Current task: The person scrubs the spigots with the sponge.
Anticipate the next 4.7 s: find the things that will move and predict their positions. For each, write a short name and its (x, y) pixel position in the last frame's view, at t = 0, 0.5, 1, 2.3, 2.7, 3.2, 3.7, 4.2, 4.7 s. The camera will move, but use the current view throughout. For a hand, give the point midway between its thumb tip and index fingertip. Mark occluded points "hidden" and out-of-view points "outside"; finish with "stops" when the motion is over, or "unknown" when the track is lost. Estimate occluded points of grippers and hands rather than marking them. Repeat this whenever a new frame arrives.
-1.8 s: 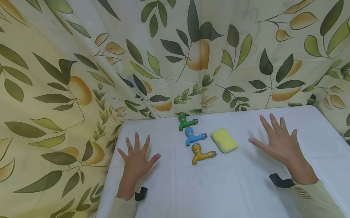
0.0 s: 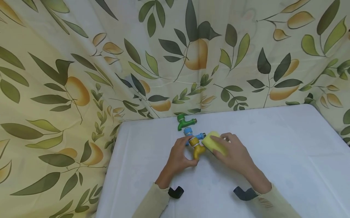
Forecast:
yellow sponge: (215, 144) (215, 137) (208, 146) (211, 141) (208, 147) (213, 151) (217, 140) (212, 152) (213, 147)
yellow spigot: (199, 149) (201, 148) (198, 154) (202, 153) (200, 157) (198, 149) (201, 149) (198, 146) (199, 150)
right hand: (219, 143) (218, 140) (214, 146) (216, 147) (214, 151) (216, 152) (221, 145) (217, 153) (217, 151)

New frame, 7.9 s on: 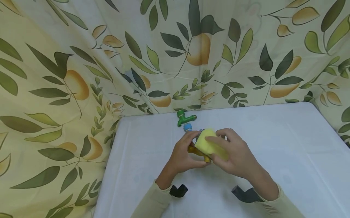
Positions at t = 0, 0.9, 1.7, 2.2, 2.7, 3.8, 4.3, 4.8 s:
yellow spigot: (197, 152) (198, 147) (197, 148) (193, 147) (198, 148) (193, 140) (197, 143) (194, 150)
left hand: (212, 147) (208, 142) (208, 140) (206, 140) (201, 143) (194, 135) (197, 137) (201, 141)
right hand: (216, 146) (217, 142) (216, 142) (214, 142) (216, 138) (214, 146) stops

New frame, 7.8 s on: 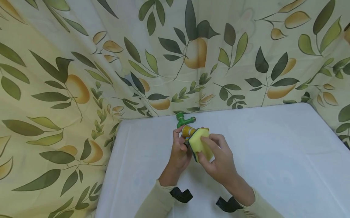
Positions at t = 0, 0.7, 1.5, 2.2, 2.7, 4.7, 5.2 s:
yellow sponge: (200, 144) (204, 144) (206, 144) (208, 143) (215, 143) (216, 137) (217, 136)
yellow spigot: (189, 134) (190, 135) (192, 139) (195, 153) (207, 157) (195, 142) (197, 139)
left hand: (188, 135) (189, 134) (194, 135) (200, 133) (207, 146) (199, 137) (201, 140)
right hand: (205, 147) (210, 146) (212, 141) (214, 142) (217, 143) (219, 140) (220, 138)

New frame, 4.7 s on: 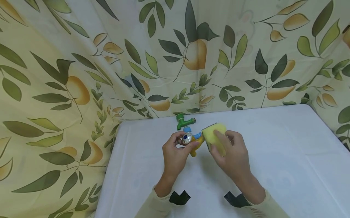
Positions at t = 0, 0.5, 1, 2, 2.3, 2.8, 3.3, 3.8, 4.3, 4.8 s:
yellow sponge: (215, 138) (217, 137) (210, 137) (210, 133) (212, 134) (217, 136) (223, 132) (230, 134) stops
yellow spigot: (195, 143) (196, 141) (197, 147) (195, 143) (193, 140) (195, 140) (195, 141) (199, 151) stops
left hand: (199, 138) (201, 141) (206, 144) (205, 143) (200, 140) (198, 139) (196, 136) (202, 140) (203, 142) (199, 140)
right hand: (219, 141) (220, 139) (217, 135) (216, 131) (220, 131) (225, 131) (229, 128) (236, 130) stops

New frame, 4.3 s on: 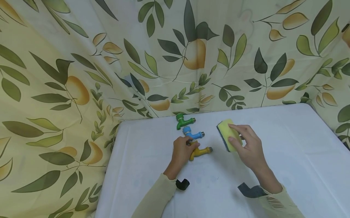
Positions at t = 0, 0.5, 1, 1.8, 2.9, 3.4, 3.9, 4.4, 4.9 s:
yellow sponge: (229, 134) (229, 135) (229, 135) (226, 137) (215, 137) (209, 152) (210, 151) (211, 150) (216, 141)
blue spigot: (191, 135) (191, 135) (191, 136) (185, 133) (200, 154) (192, 140) (196, 148) (193, 149) (193, 154)
left hand: (203, 142) (199, 140) (193, 135) (189, 133) (208, 146) (208, 145) (209, 147) stops
right hand: (235, 131) (235, 131) (235, 132) (232, 133) (217, 142) (216, 148) unknown

